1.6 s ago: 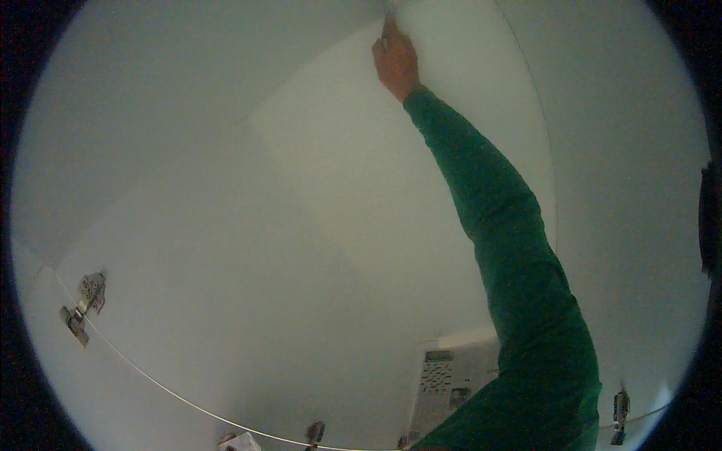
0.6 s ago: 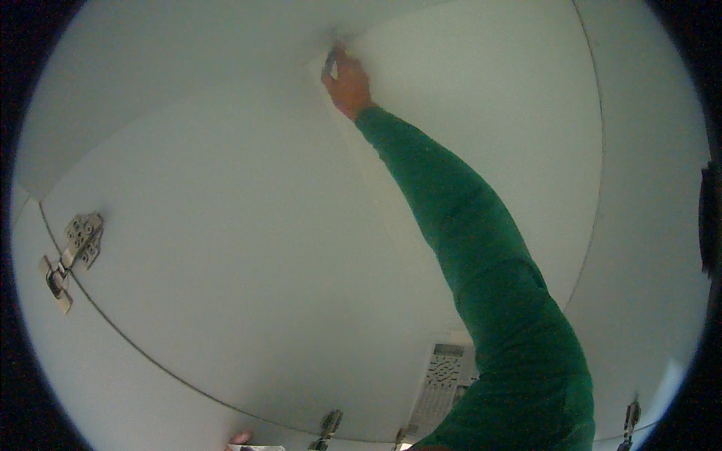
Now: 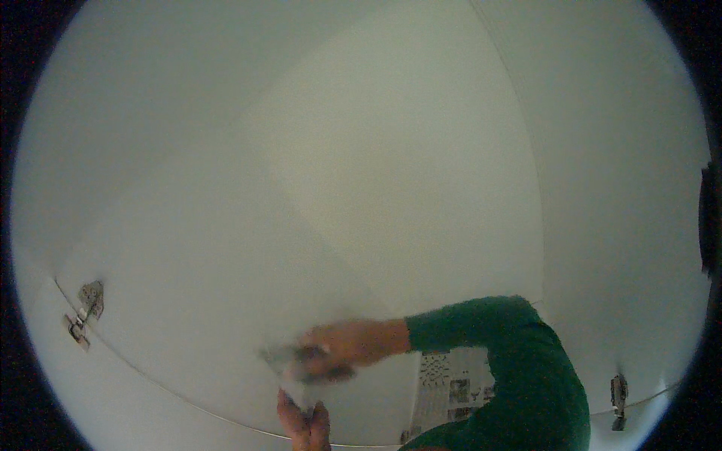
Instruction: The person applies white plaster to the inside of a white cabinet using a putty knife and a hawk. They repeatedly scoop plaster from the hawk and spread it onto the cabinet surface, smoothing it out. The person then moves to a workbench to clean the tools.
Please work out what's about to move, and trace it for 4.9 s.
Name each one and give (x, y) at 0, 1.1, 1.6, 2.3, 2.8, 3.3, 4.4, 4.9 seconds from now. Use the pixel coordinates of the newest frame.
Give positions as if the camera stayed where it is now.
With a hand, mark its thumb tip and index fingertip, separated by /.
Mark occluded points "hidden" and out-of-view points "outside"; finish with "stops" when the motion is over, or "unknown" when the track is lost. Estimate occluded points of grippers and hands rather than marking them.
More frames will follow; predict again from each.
light grey metal putty blade: (289, 359) outside (368, 18) (266, 101) (418, 355) (421, 377) (422, 376) (461, 395)
dark metal putty blade: (300, 393) (232, 427) (246, 441) outside (257, 448) (399, 385) (389, 405) (361, 432)
left hand: (290, 395)/(296, 378) (223, 436)/(228, 434) outside/(235, 449) outside/(248, 444) (235, 449)/(257, 445) (397, 400)/(397, 384) (381, 408)/(378, 394) (354, 443)/(350, 433)
right hand: (321, 357)/(291, 358) outside (353, 38)/(379, 5) (265, 121)/(273, 88) (421, 362)/(415, 353) (435, 388)/(428, 369) (438, 387)/(430, 376) (472, 389)/(467, 387)

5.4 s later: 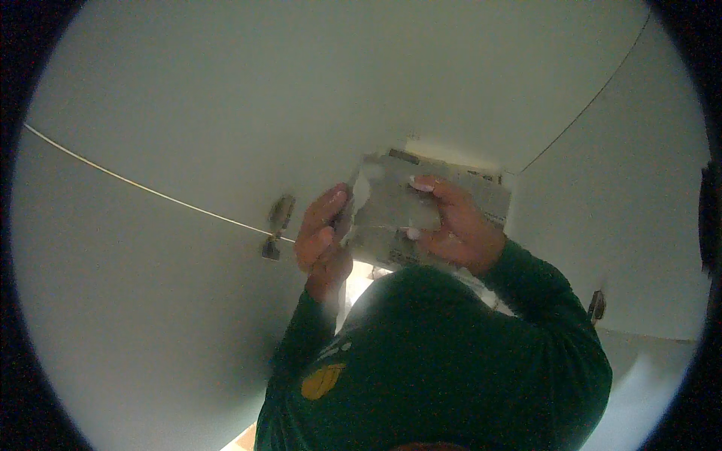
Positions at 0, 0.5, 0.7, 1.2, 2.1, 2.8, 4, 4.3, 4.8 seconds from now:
light grey metal putty blade: (395, 196) outside hidden hidden hidden hidden (339, 47) (290, 27) hidden
dark metal putty blade: (349, 205) (250, 230) (255, 217) (238, 204) (244, 194) (235, 183) (226, 60) (239, 49) (201, 122)
left hand: (334, 229)/(343, 207) (260, 257)/(256, 238) (258, 243)/(247, 218) (255, 242)/(233, 208) (257, 221)/(237, 199) (244, 215)/(223, 187) (208, 92)/(213, 67) (217, 79)/(227, 58) (200, 143)/(198, 121)
right hand: (421, 218)/(403, 184) outside unknown

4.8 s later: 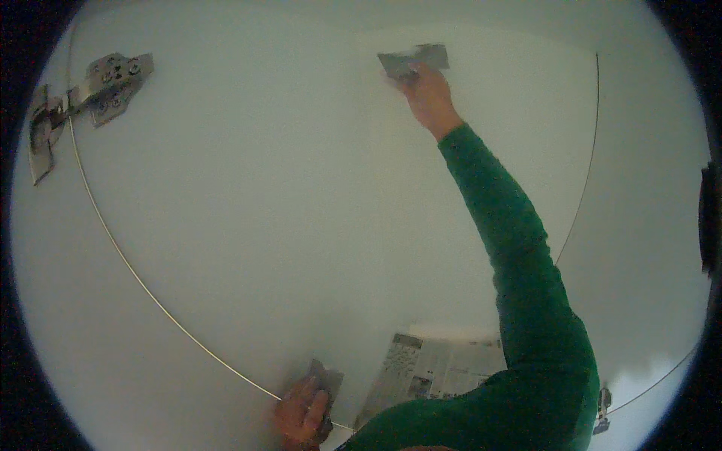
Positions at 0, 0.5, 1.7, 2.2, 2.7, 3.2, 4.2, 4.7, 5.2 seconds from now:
light grey metal putty blade: (412, 61) (411, 41) (397, 395) (443, 327) (398, 344) (368, 95) (358, 50) (343, 45) (351, 263)
dark metal putty blade: (325, 382) (337, 401) (355, 358) (341, 346) (351, 357) (299, 375) (297, 377) (301, 380) (297, 398)
left hand: (323, 400)/(325, 383) (343, 433)/(327, 404) (339, 368)/(358, 356) (321, 369)/(326, 349) (344, 385)/(344, 371) (306, 394)/(301, 378) (303, 396)/(292, 378) (306, 398)/(293, 381) (306, 399)/(295, 384)
right hand: (404, 77)/(410, 71) (384, 55)/(403, 46) (416, 387)/(389, 385) (461, 340)/(441, 327) (424, 338)/(397, 332) (354, 109)/(362, 102) (337, 66)/(350, 60) (327, 57)/(342, 45) (351, 279)/(344, 268)

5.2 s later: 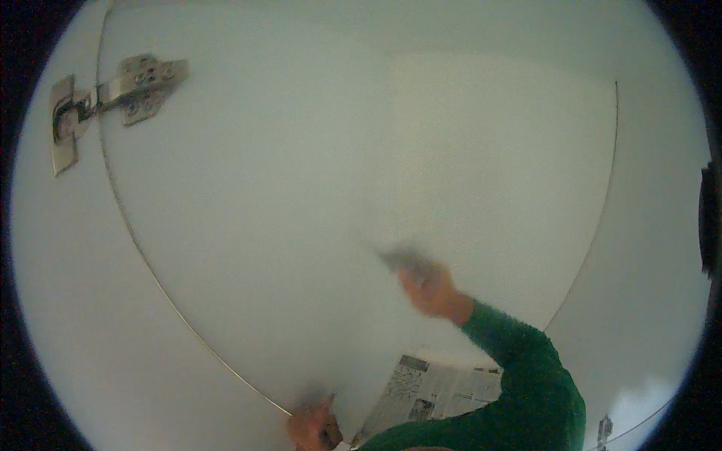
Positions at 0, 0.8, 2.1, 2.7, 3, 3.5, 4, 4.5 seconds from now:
light grey metal putty blade: (400, 258) (441, 329) (459, 309) (512, 146) (457, 57) (449, 29) (447, 8) (476, 31)
dark metal putty blade: (322, 408) (441, 346) (429, 344) (354, 417) (373, 399) (398, 384) (399, 396) (407, 411)
left hand: (332, 410)/(321, 393) (434, 366)/(446, 348) (418, 370)/(420, 345) (371, 432)/(366, 415) (380, 418)/(379, 394) (394, 401)/(397, 377) (391, 414)/(392, 392) (408, 427)/(405, 405)
right hand: (399, 275)/(392, 264) (454, 360)/(447, 332) (478, 319)/(462, 306) (499, 182)/(505, 164) (437, 70)/(443, 60) (424, 40)/(433, 34) (423, 19)/(429, 9) (484, 30)/(476, 22)

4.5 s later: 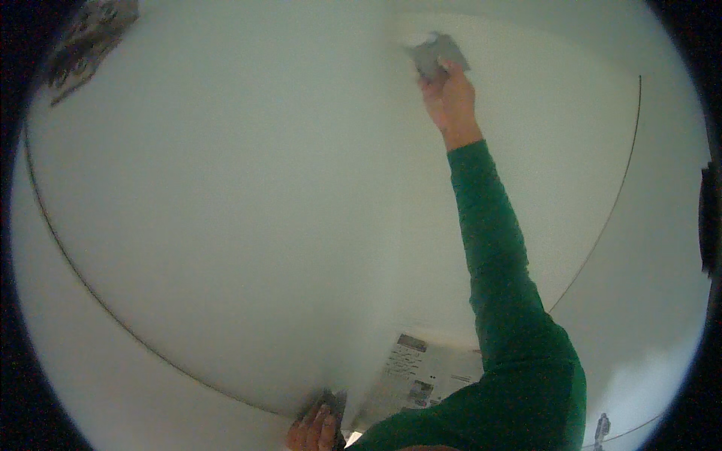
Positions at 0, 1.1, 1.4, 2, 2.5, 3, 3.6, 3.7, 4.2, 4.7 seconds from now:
light grey metal putty blade: (437, 55) (391, 26) (392, 21) (452, 23) (523, 50) (452, 315) (507, 314) (533, 265) (555, 158) (589, 188)
dark metal putty blade: (331, 407) (334, 408) (335, 411) (346, 416) (350, 409) (374, 367) (473, 329) (463, 289) (364, 50) (393, 38)
left hand: (333, 417)/(326, 403) (327, 422)/(325, 406) (330, 425)/(326, 408) (340, 426)/(337, 410) (346, 423)/(342, 414) (354, 370)/(368, 358) (457, 349)/(469, 333) (458, 335)/(457, 323) (375, 59)/(371, 61) (396, 44)/(399, 42)
right hand: (445, 54)/(438, 44) (410, 27)/(398, 20) (411, 21)/(400, 16) (469, 21)/(460, 16) (542, 50)/(526, 37) (461, 334)/(448, 321) (502, 337)/(510, 306) (529, 287)/(538, 259) (564, 182)/(562, 154) (599, 213)/(599, 184)

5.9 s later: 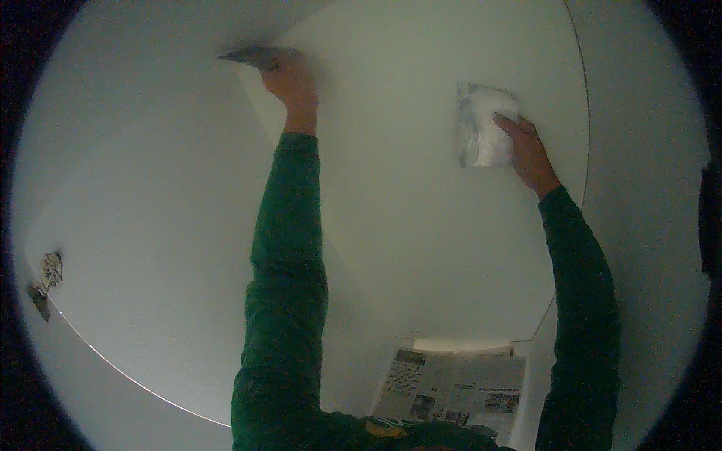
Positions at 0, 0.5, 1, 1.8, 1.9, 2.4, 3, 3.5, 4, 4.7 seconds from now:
light grey metal putty blade: (487, 125) (483, 137) (442, 147) (419, 203) (453, 89) (485, 8) (399, 8) (312, 32) (232, 118) (395, 286)
dark metal putty blade: (258, 56) (318, 8) (394, 59) (254, 431) outside outside (256, 441) (278, 442) outside outside
left hand: (284, 48)/(279, 50) (361, 7)/(350, 1) (417, 75)/(421, 87) outside/(227, 432) outside/(204, 449) outside/(237, 441) (254, 443)/(246, 429) outside/(261, 445) outside/(271, 444) outside
right hand: (503, 138)/(495, 113) (498, 129)/(484, 133) (454, 151)/(448, 130) (429, 216)/(411, 198) (460, 116)/(449, 101) (473, 12)/(485, 6) (395, 4)/outside (300, 46)/(326, 21) (245, 145)/(245, 118) (418, 301)/(399, 294)

